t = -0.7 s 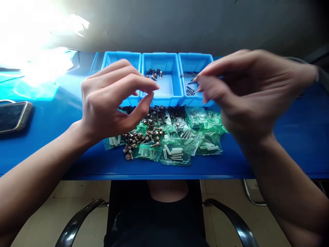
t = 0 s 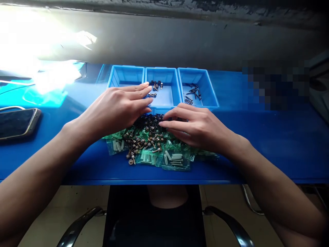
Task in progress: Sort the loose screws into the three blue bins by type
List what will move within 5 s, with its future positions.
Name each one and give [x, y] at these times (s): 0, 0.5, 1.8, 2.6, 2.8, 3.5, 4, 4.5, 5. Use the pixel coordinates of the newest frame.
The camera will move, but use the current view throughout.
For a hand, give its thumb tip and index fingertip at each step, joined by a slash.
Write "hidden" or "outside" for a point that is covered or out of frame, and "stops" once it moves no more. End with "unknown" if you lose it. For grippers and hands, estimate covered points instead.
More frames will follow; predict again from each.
black screw: hidden hidden [168, 111] [169, 118] [168, 118] [169, 114] hidden hidden hidden
left hand: [148, 108]/[156, 105] [154, 113]/[161, 109] [164, 117]/[167, 116] [166, 120]/[169, 121] unknown
right hand: [171, 127]/[161, 125] [170, 124]/[168, 127] [174, 116]/[168, 109] [170, 119]/[170, 117] [169, 120]/[173, 117] [176, 113]/[179, 113] [205, 82]/[203, 78] [172, 125]/[162, 127] [170, 124]/[167, 127]

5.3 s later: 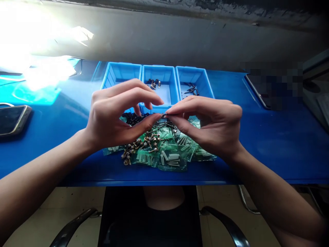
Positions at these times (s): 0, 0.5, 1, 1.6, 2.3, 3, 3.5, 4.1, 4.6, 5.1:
black screw: [164, 116] [166, 114] [164, 115] [171, 105] hidden hidden hidden hidden hidden hidden
black screw: hidden hidden hidden hidden hidden [170, 117] [166, 116] [166, 116] [163, 113] [164, 113]
right hand: [172, 118]/[167, 118] [164, 119]/[170, 113] [164, 122]/[171, 114] [180, 106]/[184, 99] [163, 130]/[151, 124] [172, 118]/[171, 108] [167, 117]/[173, 116] [171, 120]/[169, 117] [172, 116]/[173, 115] [174, 115]/[173, 114]

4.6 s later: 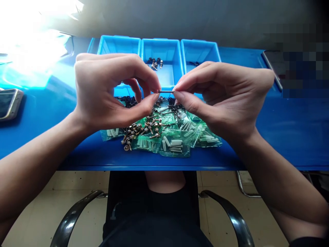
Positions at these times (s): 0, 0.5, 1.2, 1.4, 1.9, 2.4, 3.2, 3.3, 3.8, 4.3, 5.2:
black screw: hidden hidden hidden hidden hidden [175, 88] [168, 95] [168, 95] [168, 95] [166, 86] [187, 70]
left hand: [160, 95]/[158, 94] [164, 100]/[157, 92] [145, 72]/[154, 68] [148, 77]/[155, 69] [149, 81]/[159, 75] [161, 96]/[171, 90] [167, 99]/[169, 97] [166, 99]/[168, 98] [164, 101]/[168, 101] [159, 88]/[153, 86] [152, 85]/[159, 77]
right hand: [177, 95]/[178, 91] [179, 94]/[178, 90] [209, 55]/[216, 44] [183, 91]/[173, 85] [171, 105]/[161, 104] [178, 95]/[178, 73] [171, 98]/[177, 84] [172, 96]/[175, 88] [172, 99]/[172, 94] [180, 89]/[182, 84] [195, 70]/[203, 61]

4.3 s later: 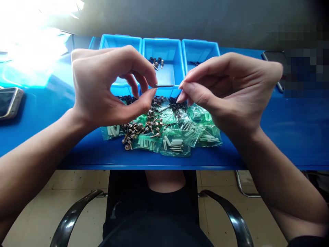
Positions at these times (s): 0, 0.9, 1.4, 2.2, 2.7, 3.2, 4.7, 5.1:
black screw: [167, 86] [188, 69] hidden hidden hidden hidden hidden hidden
black screw: hidden hidden hidden [173, 92] [170, 92] [170, 94] [211, 51] hidden
left hand: [160, 87]/[155, 86] [153, 85]/[160, 77] [149, 78]/[159, 73] [160, 89]/[167, 86] [165, 96]/[168, 98] [166, 97]/[167, 94] [145, 71]/[156, 67] [143, 71]/[154, 67]
right hand: [182, 88]/[184, 84] [196, 70]/[205, 61] [180, 94]/[171, 98] [180, 93]/[175, 97] [178, 96]/[177, 97] [174, 96]/[174, 95] [219, 46]/[222, 40] [171, 107]/[158, 102]

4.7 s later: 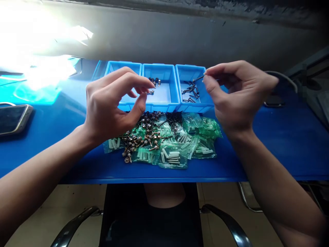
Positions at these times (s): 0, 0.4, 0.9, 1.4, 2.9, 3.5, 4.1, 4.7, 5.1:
black screw: hidden hidden [167, 115] [169, 112] [166, 105] hidden hidden hidden hidden
left hand: [144, 93]/[154, 91] [143, 93]/[152, 91] [147, 100]/[155, 97] [161, 117]/[164, 113] [152, 102]/[155, 105] [150, 100]/[152, 104] [151, 104]/[155, 105] [159, 115]/[162, 114] [156, 116]/[159, 112]
right hand: [204, 74]/[205, 71] [167, 122]/[155, 118] [174, 113]/[168, 118] [171, 114]/[169, 114] [176, 107]/[174, 108] [161, 124]/[154, 123] [166, 120]/[161, 124] [166, 114]/[161, 116] [162, 126]/[154, 111]

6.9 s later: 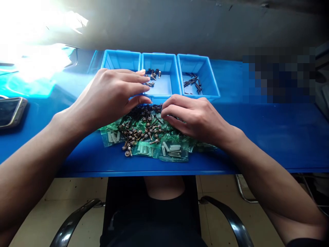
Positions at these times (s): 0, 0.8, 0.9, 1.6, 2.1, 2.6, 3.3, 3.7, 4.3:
left hand: [151, 99]/[153, 95] [162, 111]/[165, 94] [163, 110]/[166, 99] [161, 108]/[162, 102] [161, 108]/[162, 101] [163, 110]/[164, 105] [165, 107]/[165, 106] [164, 107]/[164, 105] [164, 105]/[168, 104]
right hand: [166, 114]/[163, 117] [172, 103]/[171, 100] [170, 107]/[171, 105] [164, 118]/[171, 99] [166, 112]/[173, 101] [165, 115]/[174, 106] [166, 113]/[173, 107] [163, 117]/[170, 103] [163, 115]/[172, 102]

